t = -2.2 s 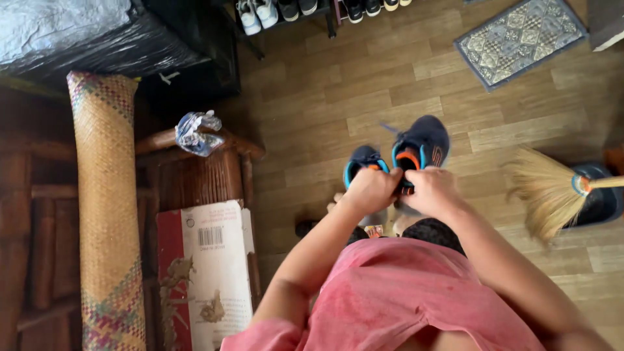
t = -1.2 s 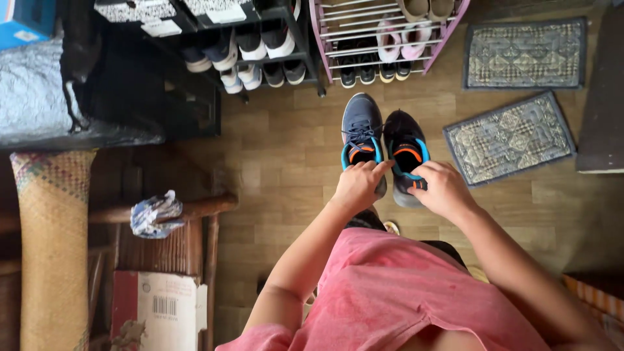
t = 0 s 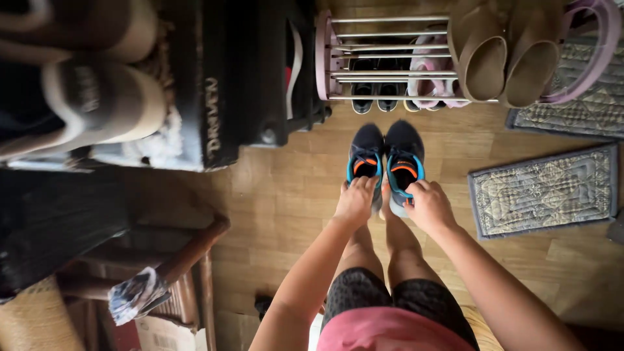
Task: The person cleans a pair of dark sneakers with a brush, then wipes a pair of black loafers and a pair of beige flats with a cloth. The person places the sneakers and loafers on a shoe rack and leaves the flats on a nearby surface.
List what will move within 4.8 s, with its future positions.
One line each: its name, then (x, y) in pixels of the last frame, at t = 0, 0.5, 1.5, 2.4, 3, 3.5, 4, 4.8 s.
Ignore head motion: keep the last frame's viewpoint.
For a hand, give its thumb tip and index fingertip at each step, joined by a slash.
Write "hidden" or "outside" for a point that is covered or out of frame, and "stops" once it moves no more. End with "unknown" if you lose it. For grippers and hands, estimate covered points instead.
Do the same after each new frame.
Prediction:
navy sneaker with turquoise and orange trim: (366, 162) (354, 154) (358, 170) hidden hidden hidden hidden hidden
black loafer with heart buckle: hidden hidden hidden (247, 314) (247, 314) (247, 314) (247, 314) (287, 267)
black loafer with heart buckle: hidden hidden hidden (243, 285) (243, 285) (243, 285) (243, 285) (289, 242)
left hand: (364, 198)/(376, 176) (354, 187)/(361, 174) (353, 178)/(353, 170) (321, 202)/(305, 183) (276, 226)/(259, 220) (283, 241)/(273, 242) (317, 260)/(309, 257) (321, 231)/(314, 231)
right hand: (407, 202)/(407, 190) (408, 187)/(406, 180) (386, 175)/(381, 170) (319, 206)/(311, 190) (275, 230)/(267, 227) (278, 249)/(272, 247) (313, 264)/(307, 263) (311, 242)/(305, 239)

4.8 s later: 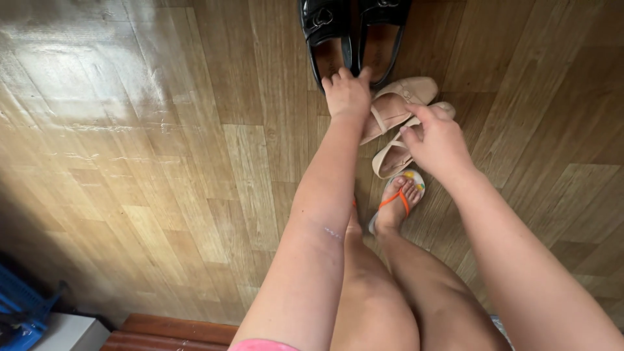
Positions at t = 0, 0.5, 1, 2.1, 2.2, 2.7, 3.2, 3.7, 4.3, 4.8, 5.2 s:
black loafer with heart buckle: (329, 35) (311, 139) hidden hidden hidden hidden hidden hidden hidden hidden hidden
black loafer with heart buckle: (382, 31) (401, 118) hidden hidden hidden hidden hidden hidden hidden hidden hidden
left hand: (367, 90)/(366, 71) (373, 178)/(368, 163) outside unknown
right hand: (405, 134)/(407, 109) (420, 188)/(421, 150) outside unknown

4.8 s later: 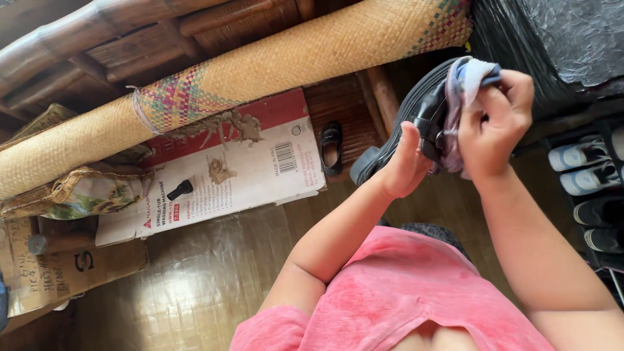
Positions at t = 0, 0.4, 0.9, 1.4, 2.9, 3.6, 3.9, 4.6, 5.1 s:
black loafer with heart buckle: (417, 119) (412, 137) (409, 143) (393, 142) (402, 120) (403, 121) (397, 115) (403, 126) (389, 110)
blue floral cloth: (463, 102) (501, 99) (493, 99) (449, 135) (420, 146) (419, 123) (447, 122) (446, 92) (413, 140)
left hand: (406, 122)/(455, 120) (450, 173)/(449, 134) (469, 188)/(455, 132) (453, 185)/(454, 159) (371, 128)/(414, 113) (344, 130)/(414, 108) (328, 119)/(397, 98) (346, 127)/(410, 112) (320, 117)/(389, 98)
right hand: (465, 99)/(464, 92) (519, 79)/(522, 73) (519, 84)/(519, 76) (401, 158)/(388, 155) (430, 144)/(425, 145) (428, 128)/(417, 119) (450, 127)/(447, 120) (456, 71)/(461, 65) (420, 143)/(414, 146)

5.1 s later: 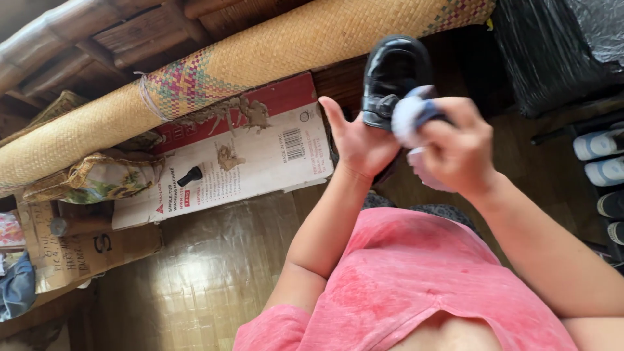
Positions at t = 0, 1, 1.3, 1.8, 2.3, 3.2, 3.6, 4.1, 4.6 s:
black loafer with heart buckle: (393, 95) (379, 79) (394, 91) (358, 71) (393, 66) (405, 87) (408, 79) (399, 83) (404, 97)
blue floral cloth: (417, 125) (407, 138) (443, 66) (423, 149) (473, 87) (460, 102) (441, 126) (437, 107) (453, 121)
left hand: (322, 102)/(394, 82) (299, 91)/(373, 57) (319, 98)/(391, 69) (276, 89)/(322, 59) (359, 82)/(412, 78) (358, 86)/(390, 76) (339, 86)/(390, 73) (368, 101)/(380, 82) (340, 101)/(347, 90)
right hand: (424, 128)/(418, 131) (412, 148)/(405, 148) (440, 47)/(434, 35) (428, 130)/(425, 116) (466, 88)/(475, 55) (456, 99)/(469, 97) (448, 114)/(460, 113) (434, 114)/(442, 123) (526, 110)/(476, 66)

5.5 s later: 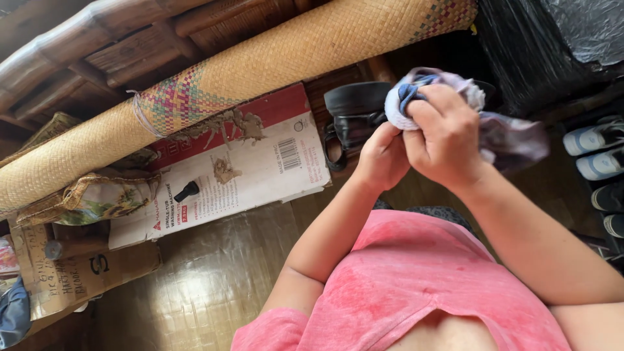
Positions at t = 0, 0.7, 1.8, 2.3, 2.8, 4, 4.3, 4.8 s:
black loafer with heart buckle: (333, 148) (333, 148) (333, 148) (333, 148) (333, 148) (335, 138) (324, 117) (339, 121)
black loafer with heart buckle: (375, 107) (397, 97) (416, 112) (427, 144) stops
blue floral cloth: (444, 102) (480, 91) (411, 200) (430, 202) (434, 195) (375, 197) (375, 170) (391, 99)
left hand: (397, 122)/(414, 117) (345, 105)/(380, 93) (381, 128)/(403, 128) (390, 173)/(397, 175) (390, 174)/(397, 175) (341, 161)/(334, 155) (332, 159)/(327, 143) (314, 140)/(367, 112)
right hand: (416, 114)/(412, 104) (504, 68)/(505, 54) (420, 163)/(418, 165) (436, 173)/(437, 175) (462, 166)/(451, 175) (381, 202)/(384, 189) (387, 181)/(393, 163) (385, 107)/(387, 85)

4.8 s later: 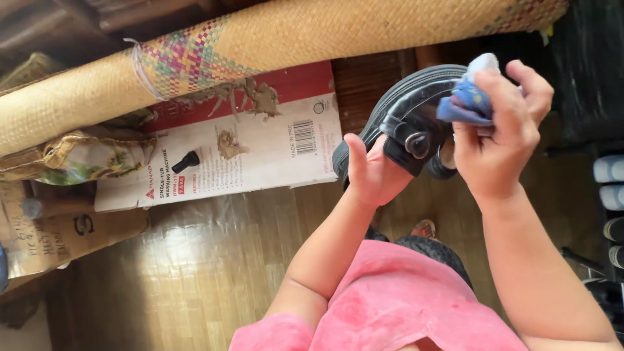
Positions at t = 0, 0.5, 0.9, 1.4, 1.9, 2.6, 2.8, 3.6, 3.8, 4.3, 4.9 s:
black loafer with heart buckle: (408, 122) (378, 78) (378, 68) (404, 84) (417, 84) (407, 87) (383, 66) (432, 109) (420, 114) (404, 120) (396, 81)
blue floral cloth: (468, 96) (448, 145) (425, 152) (426, 141) (418, 153) (411, 153) (412, 170) (490, 94) (457, 117) (494, 80) (461, 134)
left hand: (347, 132)/(424, 106) (312, 97)/(396, 59) (315, 95)/(392, 57) (334, 109)/(415, 84) (328, 114)/(412, 107) (347, 112)/(417, 80) (304, 98)/(373, 53) (369, 123)/(465, 91) (397, 133)/(473, 99) (384, 141)/(457, 99) (298, 89)/(376, 52)
right hand: (453, 104)/(472, 76) (453, 122)/(472, 107) (409, 150)/(426, 128) (409, 142)/(425, 116) (425, 136)/(412, 117) (406, 149)/(422, 124) (416, 163)/(430, 144) (495, 92)/(510, 52) (450, 119)/(457, 80) (456, 96)/(439, 66) (465, 128)/(497, 87)

